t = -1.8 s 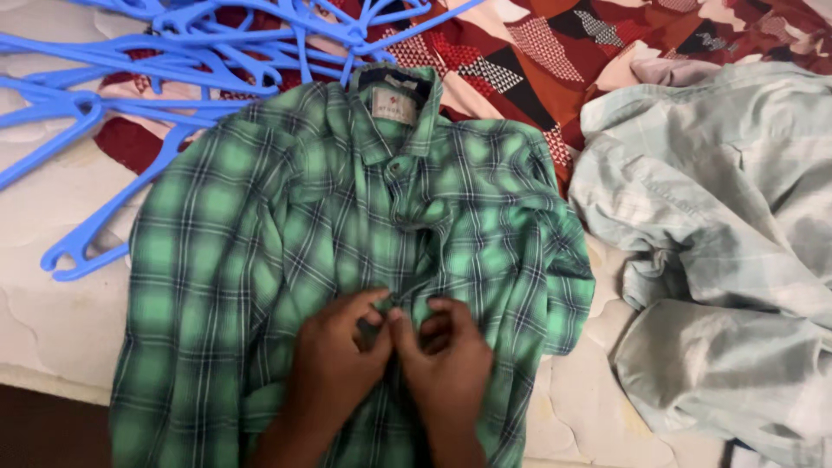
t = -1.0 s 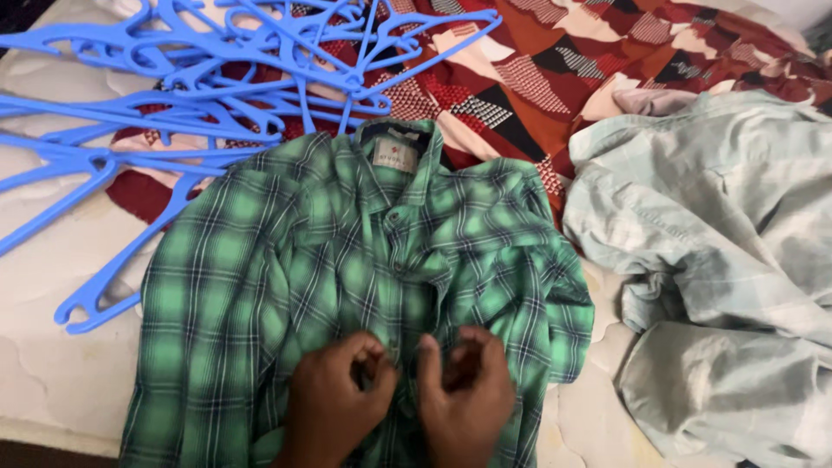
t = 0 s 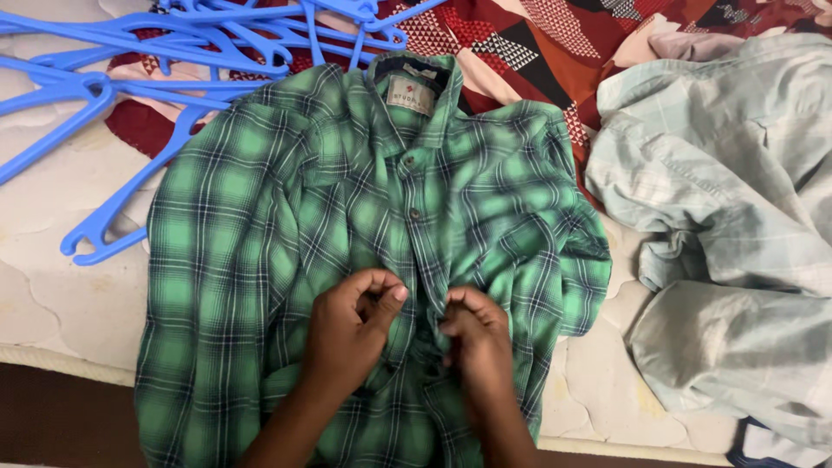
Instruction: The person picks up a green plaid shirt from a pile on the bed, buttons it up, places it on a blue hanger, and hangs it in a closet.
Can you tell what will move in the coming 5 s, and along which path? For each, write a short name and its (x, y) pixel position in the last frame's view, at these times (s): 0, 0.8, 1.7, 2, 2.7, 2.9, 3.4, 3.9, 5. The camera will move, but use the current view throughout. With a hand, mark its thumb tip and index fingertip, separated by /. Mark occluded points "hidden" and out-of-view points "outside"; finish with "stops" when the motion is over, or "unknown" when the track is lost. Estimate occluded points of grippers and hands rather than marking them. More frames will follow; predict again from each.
left hand: (405, 290)/(400, 292) (411, 295)/(411, 296) (409, 297)/(414, 299) (405, 295)/(409, 295) (409, 298)/(408, 303) (411, 295)/(408, 300) (387, 295)/(375, 332) (393, 369)/(376, 356) (388, 372)/(379, 374)
right hand: (450, 315)/(444, 302) (442, 306)/(452, 294) (426, 305)/(421, 304) (418, 309)/(417, 304) (422, 303)/(421, 307) (425, 301)/(427, 306) (432, 321)/(447, 346) (412, 376)/(449, 363) (408, 403)/(415, 388)

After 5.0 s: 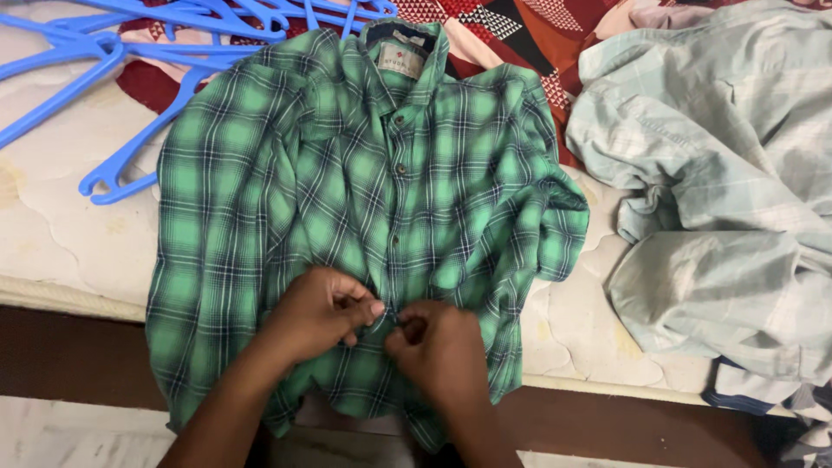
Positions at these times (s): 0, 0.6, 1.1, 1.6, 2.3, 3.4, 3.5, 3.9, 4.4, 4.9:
green plaid shirt: (361, 224) (361, 225) (361, 225) (362, 225) (360, 225) (362, 235) (362, 235) (392, 232) (393, 183) (382, 193)
left hand: (380, 309)/(372, 314) (392, 304)/(383, 318) (389, 307)/(386, 314) (401, 312)/(389, 318) (393, 302)/(394, 303) (321, 238)/(270, 203) (306, 226)/(214, 189) (288, 143)/(263, 134) (354, 195)/(287, 100) (385, 292)/(363, 275)
right hand: (398, 337)/(405, 325) (399, 328)/(398, 328) (407, 325)/(396, 318) (393, 324)/(396, 325) (401, 316)/(400, 318) (464, 262)/(496, 254) (464, 251)/(532, 239) (523, 132)/(555, 122) (474, 208)/(482, 180) (426, 307)/(432, 287)

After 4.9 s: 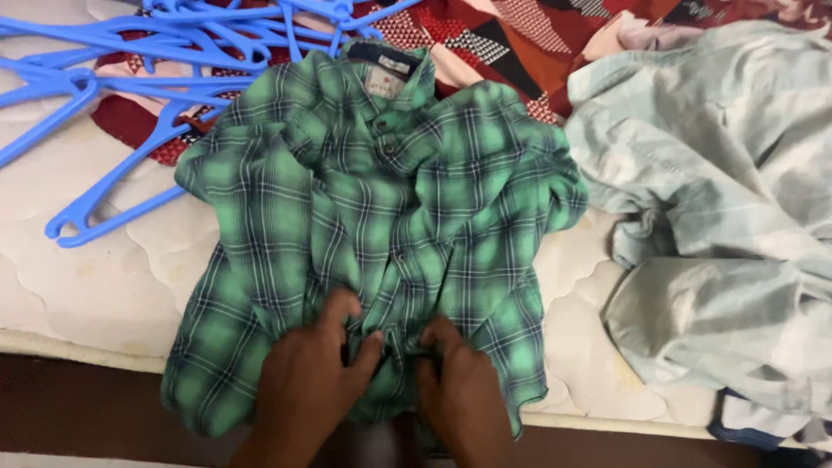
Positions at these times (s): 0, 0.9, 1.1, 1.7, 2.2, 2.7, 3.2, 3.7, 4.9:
left hand: (379, 337)/(356, 319) (383, 351)/(380, 357) (382, 353)/(379, 358) (390, 350)/(388, 351) (394, 355)/(391, 358) (394, 357)/(389, 360) (396, 357)/(393, 358) (392, 353)/(388, 349) (359, 331)/(356, 332)
right hand: (422, 351)/(427, 330) (404, 403)/(392, 384) (395, 392)/(416, 395) (416, 350)/(411, 343) (410, 361)/(414, 336) (409, 363)/(410, 339) (407, 363)/(408, 342) (411, 356)/(408, 341) (401, 351)/(417, 371)

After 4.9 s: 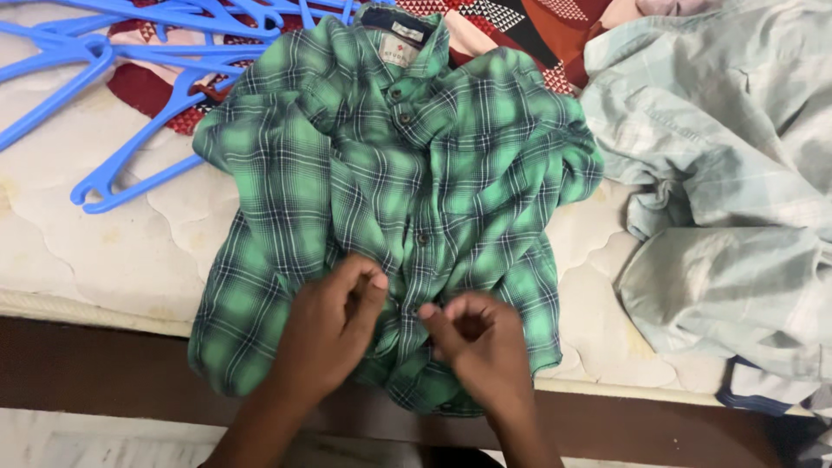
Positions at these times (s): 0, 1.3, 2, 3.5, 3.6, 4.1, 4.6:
green plaid shirt: (390, 208) (401, 228) stops
left hand: (381, 290)/(377, 292) (407, 386)/(383, 367) (418, 378)/(403, 371) (407, 362)/(412, 354) (409, 367)/(416, 366) (423, 366)/(434, 343) (424, 371)/(424, 351)
right hand: (421, 312)/(437, 332) (432, 390)/(443, 379) (420, 382)/(430, 381) (473, 351)/(477, 348) (484, 342)/(492, 341) (436, 371)/(440, 367) (435, 377)/(433, 367)

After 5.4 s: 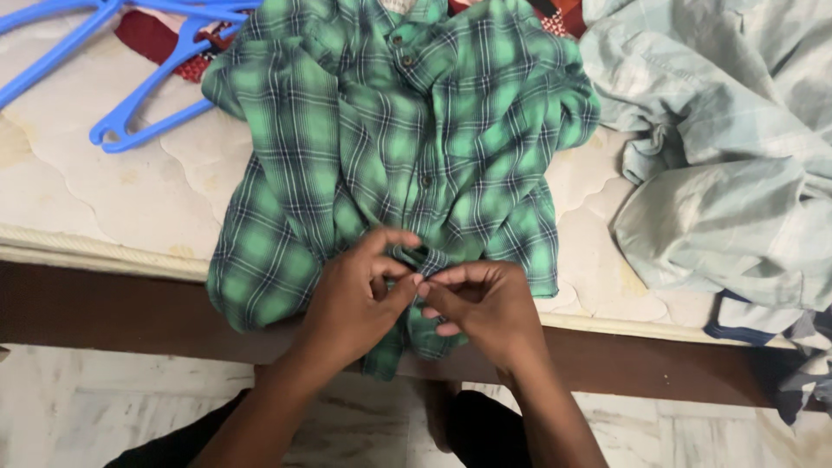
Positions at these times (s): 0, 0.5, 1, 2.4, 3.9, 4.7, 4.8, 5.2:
green plaid shirt: (394, 164) (394, 166) (395, 165) (398, 142) (398, 80) (405, 82) (407, 76) (409, 76)
left hand: (415, 281)/(412, 249) (421, 276)/(396, 265) (412, 306)/(400, 298) (396, 199)/(394, 189) (394, 227)/(384, 223) (414, 235)/(408, 238) (414, 237)/(409, 239) (405, 243)/(407, 246)
right hand: (425, 291)/(425, 288) (453, 267)/(452, 265) (465, 255)/(456, 253) (449, 210)/(448, 192) (422, 235)/(429, 232) (428, 238)/(424, 241) (431, 245)/(424, 245) (450, 253)/(447, 239)

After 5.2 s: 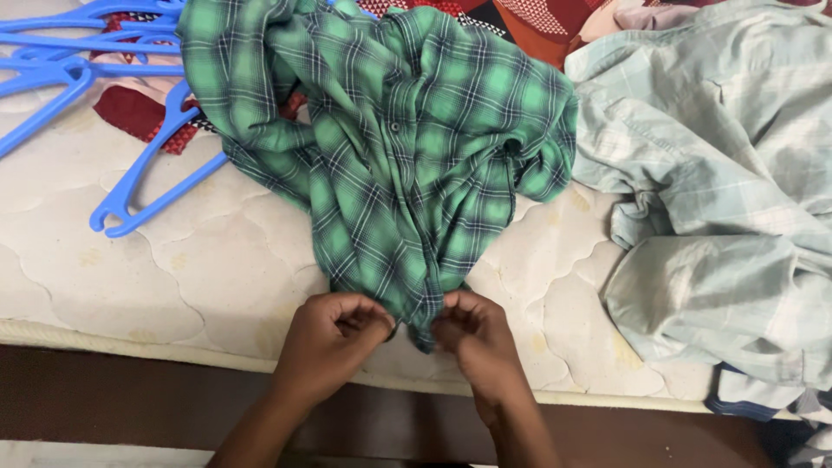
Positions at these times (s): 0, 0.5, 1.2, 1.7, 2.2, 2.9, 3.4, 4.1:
left hand: (386, 323)/(388, 325) (388, 343)/(379, 346) (380, 322)/(382, 324) (410, 329)/(413, 329) (412, 331)/(415, 331) (407, 340)/(413, 340) (410, 339)/(413, 338) (412, 330)/(413, 328)
right hand: (434, 330)/(431, 315) (473, 307)/(445, 294) (461, 333)/(462, 263) (441, 348)/(434, 289) (431, 359)/(426, 307) (423, 359)/(426, 314) (433, 349)/(437, 314) (425, 344)/(434, 309)

